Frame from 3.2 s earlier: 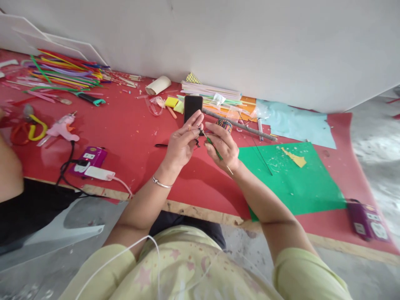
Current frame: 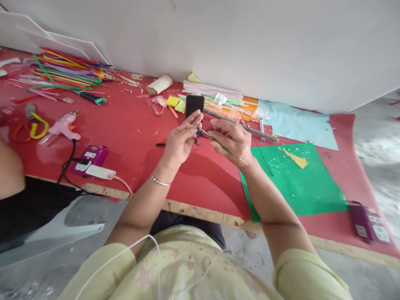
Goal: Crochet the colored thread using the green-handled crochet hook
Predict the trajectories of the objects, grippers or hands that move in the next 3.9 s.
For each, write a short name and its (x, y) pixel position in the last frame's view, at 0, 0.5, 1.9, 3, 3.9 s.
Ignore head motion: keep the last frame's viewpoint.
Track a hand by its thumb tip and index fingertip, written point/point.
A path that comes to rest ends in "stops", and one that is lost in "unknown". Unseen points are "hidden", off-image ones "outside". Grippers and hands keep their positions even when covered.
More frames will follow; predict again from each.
green-handled crochet hook: (221, 145) (228, 143) (222, 134) (234, 136) (246, 128)
dark multicolored crocheted thread piece: (198, 137) (198, 139) (198, 137) (209, 141) (218, 131)
left hand: (198, 128)/(198, 121) (199, 132)/(196, 135) (198, 127)/(198, 130) (206, 133)/(207, 137) (184, 119)/(183, 134)
right hand: (210, 144)/(206, 135) (216, 142)/(208, 140) (207, 139)/(207, 133) (218, 123)/(214, 142) (240, 111)/(234, 133)

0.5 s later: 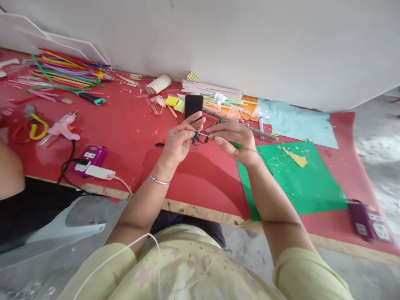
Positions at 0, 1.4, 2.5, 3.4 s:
green-handled crochet hook: (226, 142) (220, 133) (232, 135) (244, 127)
dark multicolored crocheted thread piece: (196, 138) (197, 137) (208, 140) (217, 130)
left hand: (197, 132)/(195, 134) (196, 126)/(197, 130) (204, 132)/(206, 136) (182, 119)/(182, 133)
right hand: (215, 141)/(206, 139) (206, 139)/(206, 132) (216, 122)/(213, 141) (238, 110)/(233, 132)

